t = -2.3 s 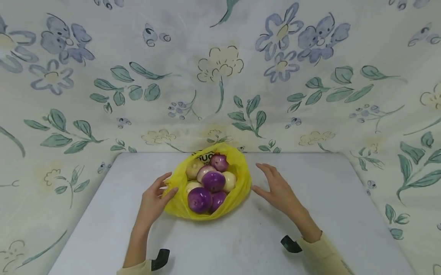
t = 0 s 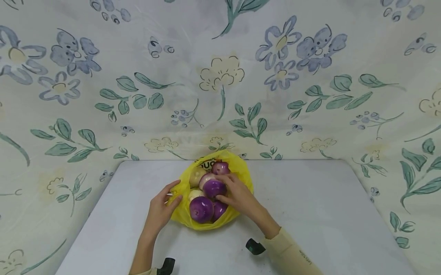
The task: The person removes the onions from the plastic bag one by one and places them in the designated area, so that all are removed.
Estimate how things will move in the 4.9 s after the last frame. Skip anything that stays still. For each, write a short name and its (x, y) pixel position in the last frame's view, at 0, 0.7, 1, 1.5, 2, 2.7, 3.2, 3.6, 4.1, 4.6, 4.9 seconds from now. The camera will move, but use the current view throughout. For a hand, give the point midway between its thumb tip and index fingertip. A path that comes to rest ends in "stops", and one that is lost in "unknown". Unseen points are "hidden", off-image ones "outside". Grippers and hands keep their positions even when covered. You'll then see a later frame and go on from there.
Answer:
purple onion: (214, 189) (214, 190) (215, 191) (217, 190) (218, 190) (228, 186) (240, 184) (247, 182) (252, 180) (257, 180) (261, 179)
right hand: (205, 186) (205, 188) (205, 188) (207, 188) (209, 188) (219, 186) (232, 184) (238, 181) (244, 181) (249, 179) (252, 179)

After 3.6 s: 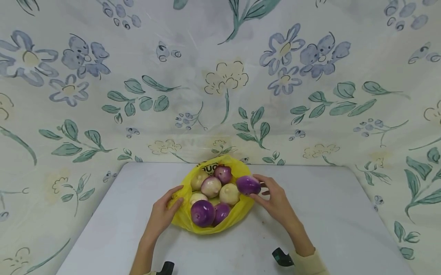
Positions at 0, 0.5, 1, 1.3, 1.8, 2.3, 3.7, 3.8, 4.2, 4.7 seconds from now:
purple onion: (249, 186) (254, 184) (259, 184) (263, 184) (266, 184) (267, 180) (270, 185) stops
right hand: (240, 185) (246, 184) (251, 183) (254, 183) (257, 183) (259, 180) (261, 184) (261, 184) stops

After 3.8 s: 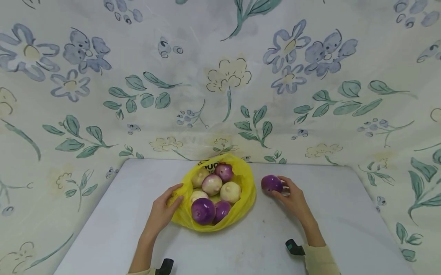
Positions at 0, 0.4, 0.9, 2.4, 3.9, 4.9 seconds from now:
right hand: (263, 184) (265, 182) (265, 182) (269, 185) (265, 180) (247, 184)

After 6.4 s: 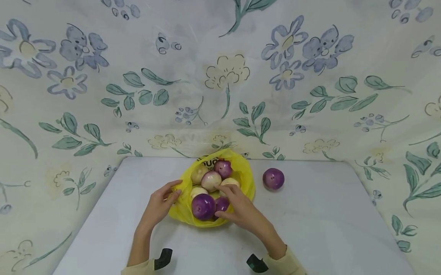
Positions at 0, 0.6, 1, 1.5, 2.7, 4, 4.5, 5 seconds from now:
large purple onion: (203, 207) (203, 207) (203, 207) (203, 208) (201, 210) (213, 198) (224, 193) (237, 189)
right hand: (204, 199) (201, 205) (199, 206) (196, 206) (191, 209) (204, 200) (215, 195) (228, 190)

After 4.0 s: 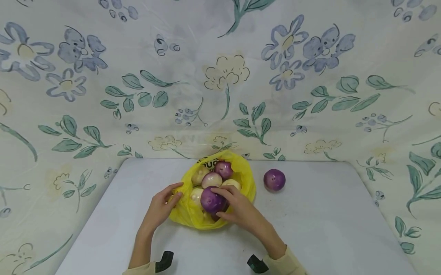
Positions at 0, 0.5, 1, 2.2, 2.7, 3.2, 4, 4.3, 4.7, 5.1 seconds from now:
large purple onion: (213, 199) (224, 195) (237, 190) (259, 178) (271, 174) (275, 174) (291, 172) (293, 173) (294, 172) (299, 177)
right hand: (203, 201) (215, 197) (227, 192) (250, 181) (261, 177) (265, 176) (281, 174) (283, 174) (284, 174) (288, 178)

